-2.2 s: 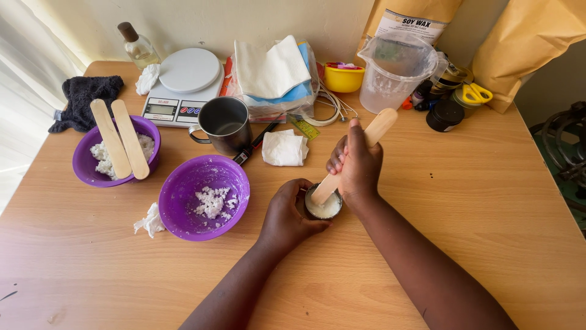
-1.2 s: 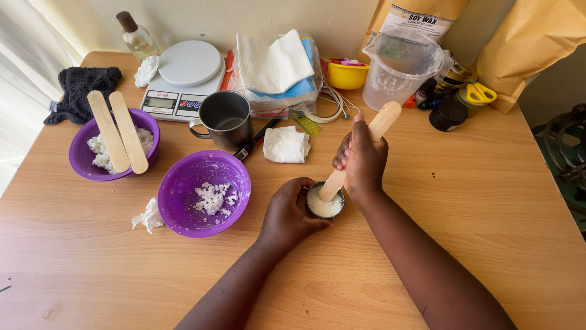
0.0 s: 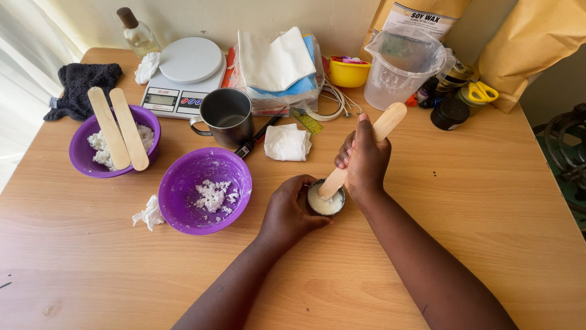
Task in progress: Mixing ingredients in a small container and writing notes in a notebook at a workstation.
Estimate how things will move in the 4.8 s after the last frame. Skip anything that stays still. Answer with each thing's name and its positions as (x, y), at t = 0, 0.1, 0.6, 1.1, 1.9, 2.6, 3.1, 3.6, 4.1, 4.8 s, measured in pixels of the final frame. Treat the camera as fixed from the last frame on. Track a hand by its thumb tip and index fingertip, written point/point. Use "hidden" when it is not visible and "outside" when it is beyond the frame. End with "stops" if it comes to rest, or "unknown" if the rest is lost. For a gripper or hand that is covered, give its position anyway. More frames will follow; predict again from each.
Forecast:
left hand: (330, 221)/(316, 183) (330, 221)/(316, 183) (331, 221)/(317, 183) (331, 220)/(317, 182) (328, 220)/(317, 182) (329, 220)/(318, 182) (330, 219)/(319, 182) (315, 216)/(315, 171) (332, 221)/(317, 181) (326, 224)/(319, 183)

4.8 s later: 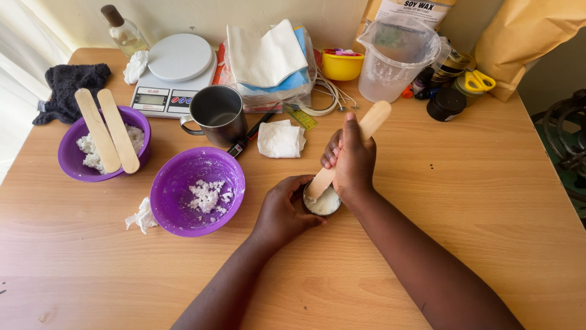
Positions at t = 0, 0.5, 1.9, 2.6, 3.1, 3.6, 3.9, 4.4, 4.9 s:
wooden stirring stick: (348, 151) (357, 152) (342, 152) (354, 151) (347, 152) (352, 151) (348, 151) (328, 157) (351, 153)
right hand: (350, 113)/(340, 147) (367, 117)/(349, 146) (344, 114)/(334, 149) (359, 116)/(344, 149) (351, 115)/(339, 149) (355, 114)/(342, 147) (351, 113)/(339, 146) (323, 116)/(323, 153) (356, 119)/(341, 151)

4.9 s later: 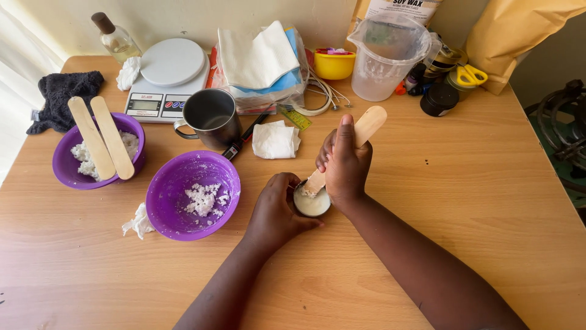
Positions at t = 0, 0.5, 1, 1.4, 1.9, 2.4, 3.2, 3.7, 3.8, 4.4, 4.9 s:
wooden stirring stick: (344, 151) (337, 153) (316, 157) (334, 156) (341, 155) (330, 154) (270, 160) stops
small metal tin of wax: (312, 200) (312, 203) (317, 212) (312, 202) (311, 202) (313, 206) (288, 195) stops
plastic bag of cloths with label sheet: (260, 67) (260, 67) (260, 67) (260, 67) (260, 67) (260, 67) (260, 67) (260, 67) (260, 67) (254, 59) (242, 41)
left hand: (320, 224)/(299, 183) (312, 229)/(301, 187) (310, 236)/(309, 198) (323, 233)/(301, 183) (315, 226)/(303, 187) (316, 231)/(309, 188) (303, 212)/(272, 184) (266, 213)/(270, 214) (275, 198)/(260, 219) (267, 114)/(250, 61) (233, 59)/(235, 59)
right hand: (348, 117)/(334, 149) (341, 117)/(330, 151) (307, 122)/(311, 159) (335, 121)/(326, 156) (343, 123)/(331, 155) (329, 116)/(325, 151) (298, 148)/(305, 132) (315, 147)/(308, 156) (308, 143)/(309, 140) (289, 82)/(294, 79) (283, 100)/(285, 96)

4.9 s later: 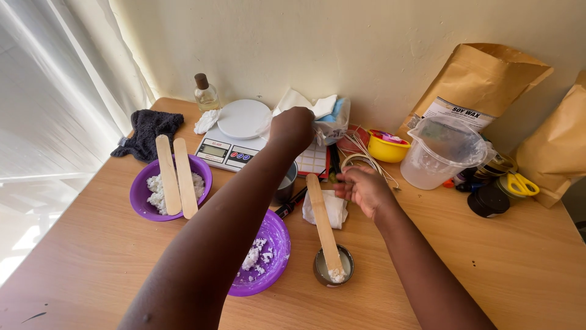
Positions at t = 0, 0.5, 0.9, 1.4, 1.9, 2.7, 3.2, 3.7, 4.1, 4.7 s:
plastic bag of cloths with label sheet: (314, 116) (312, 113) (314, 113) (315, 116) (314, 118) (311, 107) (313, 86) (308, 64) (302, 48) (284, 29)
red exercise book: (326, 160) (326, 160) (326, 160) (326, 160) (326, 160) (312, 149) (307, 145) (303, 143) (304, 139) (355, 110)
yellow-green ruler: (345, 187) (345, 187) (345, 187) (345, 187) (345, 187) hidden hidden hidden hidden (370, 190)
left hand: (307, 131)/(307, 130) (302, 125)/(305, 121) (304, 128)/(308, 120) (307, 136)/(310, 121) (305, 150)/(310, 135) (298, 127)/(303, 120) (289, 103)/(297, 95) (275, 81)/(286, 69) (257, 68)/(274, 57) (231, 51)/(237, 43)
right hand: (343, 172)/(343, 169) (319, 178)/(318, 178) (320, 189)/(321, 190) (318, 166)/(320, 167) (335, 151)/(339, 140) (320, 184)/(319, 170) (314, 179)/(309, 154) (322, 173)/(312, 158) (332, 170)/(321, 154) (369, 143)/(366, 144)

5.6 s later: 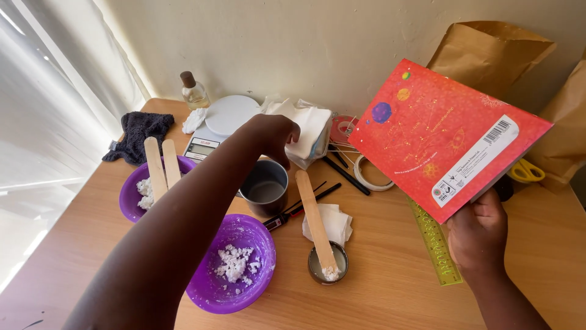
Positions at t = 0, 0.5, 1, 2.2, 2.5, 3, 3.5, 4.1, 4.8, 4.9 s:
red exercise book: (444, 138) (448, 145) (421, 276) outside (393, 318) stops
yellow-green ruler: (432, 234) (446, 246) hidden (397, 194) (335, 168) (322, 164) (367, 161) (298, 90) (290, 101) (290, 101)
left hand: (287, 171)/(295, 142) (308, 149)/(305, 101) outside outside outside outside outside (334, 329)/(347, 316) outside/(342, 327) outside
right hand: (449, 191)/(457, 174) (457, 200)/(466, 181) outside/(476, 327) (415, 219)/(406, 211) (339, 180)/(332, 170) (326, 167)/(329, 167) (373, 166)/(378, 166) (329, 96)/(310, 88) (355, 144)/(350, 141) (358, 174)/(354, 176)

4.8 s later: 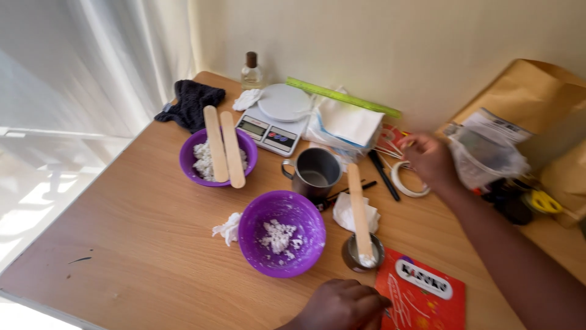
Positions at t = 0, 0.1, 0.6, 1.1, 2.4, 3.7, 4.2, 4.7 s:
wooden stirring stick: (360, 215) (360, 215) (360, 215) (360, 215) (360, 215) (356, 214) (365, 201) (356, 207)
black pen: (385, 177) (385, 177) (389, 187) (409, 211) (415, 226) hidden hidden hidden
black pencil: (381, 160) (381, 160) (381, 160) (381, 160) (519, 302) hidden hidden (490, 281)
left hand: (383, 319)/(389, 302) (394, 323)/(394, 312) outside outside (400, 316)/(390, 295) (282, 256)/(239, 226) (268, 273)/(244, 229) (276, 269)/(255, 230)
right hand: (404, 147)/(401, 144) (400, 175)/(394, 177) (394, 204)/(405, 211) (410, 210)/(415, 214) outside (347, 176)/(349, 183) (368, 171)/(372, 172) (390, 193)/(388, 193)

